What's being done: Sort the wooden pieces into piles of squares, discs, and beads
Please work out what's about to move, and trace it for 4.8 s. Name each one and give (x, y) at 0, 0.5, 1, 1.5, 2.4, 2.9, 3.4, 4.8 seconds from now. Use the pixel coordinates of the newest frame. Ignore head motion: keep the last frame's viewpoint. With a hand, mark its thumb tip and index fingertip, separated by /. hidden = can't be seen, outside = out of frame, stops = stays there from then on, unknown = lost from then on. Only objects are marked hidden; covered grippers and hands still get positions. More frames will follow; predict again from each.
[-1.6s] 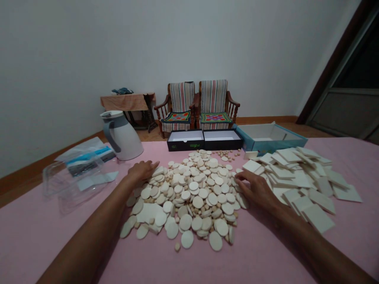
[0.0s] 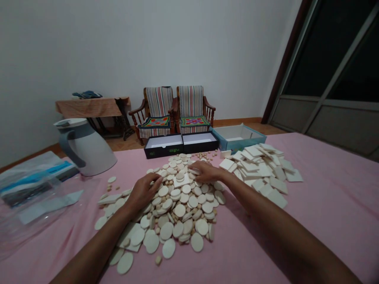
square wooden tile: (194, 171) (226, 168) (263, 162) hidden hidden hidden hidden hidden
square wooden tile: (181, 181) (181, 181) (181, 181) (181, 181) (195, 172) (280, 156) (272, 164) (272, 165)
left hand: (163, 179)/(163, 181) (164, 179)/(163, 180) (164, 179)/(163, 180) (163, 179)/(163, 181) (164, 180)/(163, 181) (164, 179)/(163, 180) (164, 179)/(163, 180) (140, 190)/(145, 181)
right hand: (198, 179)/(188, 170) (225, 171)/(220, 162) (260, 163)/(259, 158) (190, 183)/(184, 171) (203, 170)/(196, 168) (285, 156)/(285, 155) (273, 165)/(276, 164) (190, 197)/(185, 189)

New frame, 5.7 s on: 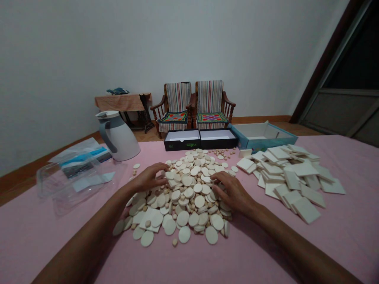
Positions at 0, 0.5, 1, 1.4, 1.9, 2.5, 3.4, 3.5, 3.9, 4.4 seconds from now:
square wooden tile: (169, 175) (204, 181) (208, 183) (269, 155) hidden hidden hidden hidden hidden hidden
square wooden tile: hidden hidden (181, 176) (181, 176) (177, 177) (201, 184) (235, 178) (252, 166) (267, 158) hidden
square wooden tile: hidden hidden hidden hidden hidden hidden (181, 174) (181, 175) (180, 171) (204, 185)
left hand: (169, 181)/(171, 174) (186, 172)/(191, 168) (171, 188)/(176, 175) (177, 184)/(180, 169) (174, 181)/(181, 162) (195, 187)/(202, 167) (183, 181)/(181, 170) (184, 181)/(182, 170) (181, 176)/(181, 164) (201, 193)/(202, 174)
right hand: (215, 186)/(211, 182) (216, 186)/(212, 179) (208, 190)/(204, 176) (265, 157)/(270, 151) (227, 171)/(224, 165) (214, 180)/(213, 180) (238, 185)/(233, 173) (254, 172)/(254, 162) (261, 158)/(260, 154) (209, 197)/(205, 176)

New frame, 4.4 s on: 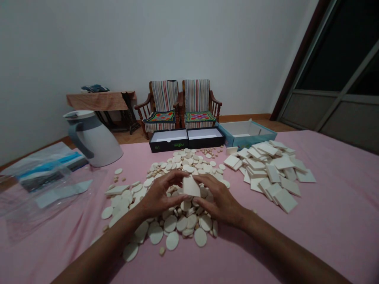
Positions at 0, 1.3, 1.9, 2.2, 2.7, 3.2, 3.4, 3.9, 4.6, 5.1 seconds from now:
square wooden tile: (191, 187) (243, 156) hidden hidden hidden hidden hidden hidden hidden hidden
square wooden tile: (117, 189) (140, 187) (177, 177) (181, 175) (203, 187) (276, 138) (264, 144) hidden hidden hidden
square wooden tile: hidden hidden hidden hidden (229, 160) (229, 160) (229, 160) (225, 159) (235, 144) hidden
left hand: (187, 196)/(189, 176) (145, 190)/(145, 181) (184, 177)/(183, 178) (186, 171)/(183, 179) (202, 169)/(198, 184) (157, 170)/(159, 176) (155, 170)/(157, 176) (151, 174)/(153, 180) stops
right hand: (197, 200)/(192, 178) (242, 159)/(240, 155) (227, 169)/(223, 168) (218, 178)/(213, 174) (202, 198)/(199, 173) (266, 143)/(277, 136) (255, 144)/(259, 136) (231, 166)/(220, 160) (243, 151)/(240, 145) (279, 152)/(283, 150)

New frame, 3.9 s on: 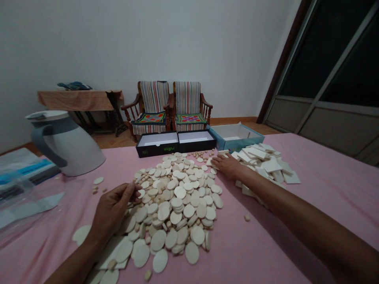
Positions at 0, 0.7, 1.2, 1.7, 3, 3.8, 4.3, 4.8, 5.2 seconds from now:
square wooden tile: (217, 163) (227, 148) hidden hidden hidden hidden hidden hidden hidden
left hand: (137, 184)/(140, 190) (139, 184)/(140, 190) (139, 184)/(140, 190) (139, 184)/(140, 191) (191, 184)/(193, 185) outside/(112, 233) (146, 215)/(145, 194) (119, 256)/(119, 211) (136, 239)/(131, 207)
right hand: (223, 170)/(212, 164) (234, 155)/(232, 149) (268, 155)/(272, 154) (270, 153)/(271, 149) (198, 189)/(191, 181) (182, 236)/(172, 222) (160, 250)/(152, 235) (154, 228)/(152, 219) (146, 217)/(146, 202)

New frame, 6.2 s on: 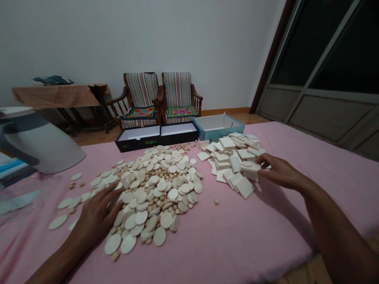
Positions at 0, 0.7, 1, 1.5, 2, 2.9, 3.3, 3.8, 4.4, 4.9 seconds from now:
square wooden tile: hidden hidden hidden (113, 205) (106, 205) (234, 138) hidden hidden hidden hidden
square wooden tile: hidden hidden hidden hidden hidden hidden hidden (102, 181) (164, 188) (221, 139)
left hand: (123, 202)/(125, 190) (123, 203)/(126, 191) (123, 203)/(124, 191) (98, 198)/(106, 190) (94, 200)/(103, 193) (100, 199)/(102, 193) (101, 184)/(104, 179) (109, 174)/(108, 173) (161, 184)/(164, 175) (150, 185)/(154, 178)
right hand: (259, 171)/(256, 166) (251, 173)/(252, 172) (238, 171)/(238, 169) (172, 175)/(168, 175) (110, 212)/(113, 199) (230, 138)/(233, 135) (194, 169)/(194, 170) (190, 176)/(189, 178) (175, 189)/(174, 190) (220, 142)/(223, 150)

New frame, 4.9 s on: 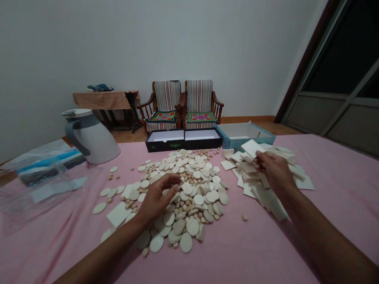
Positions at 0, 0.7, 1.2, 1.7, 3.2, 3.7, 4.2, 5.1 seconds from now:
square wooden tile: (118, 215) (119, 218) (125, 209) (188, 198) (206, 188) (256, 148) hidden hidden
square wooden tile: hidden hidden hidden hidden (128, 185) (163, 181) (200, 204) (201, 195)
left hand: (179, 186)/(182, 180) (127, 207)/(127, 198) (128, 217)/(134, 186) (191, 209)/(197, 174) (129, 191)/(128, 182) (163, 187)/(162, 174) (196, 214)/(202, 197) (190, 205)/(193, 182)
right hand: (253, 152)/(255, 160) (230, 167)/(230, 171) (224, 172)/(225, 176) (205, 197)/(210, 206) (213, 199)/(209, 180) (248, 152)/(253, 144) (202, 199)/(204, 199) (206, 191)/(214, 197)

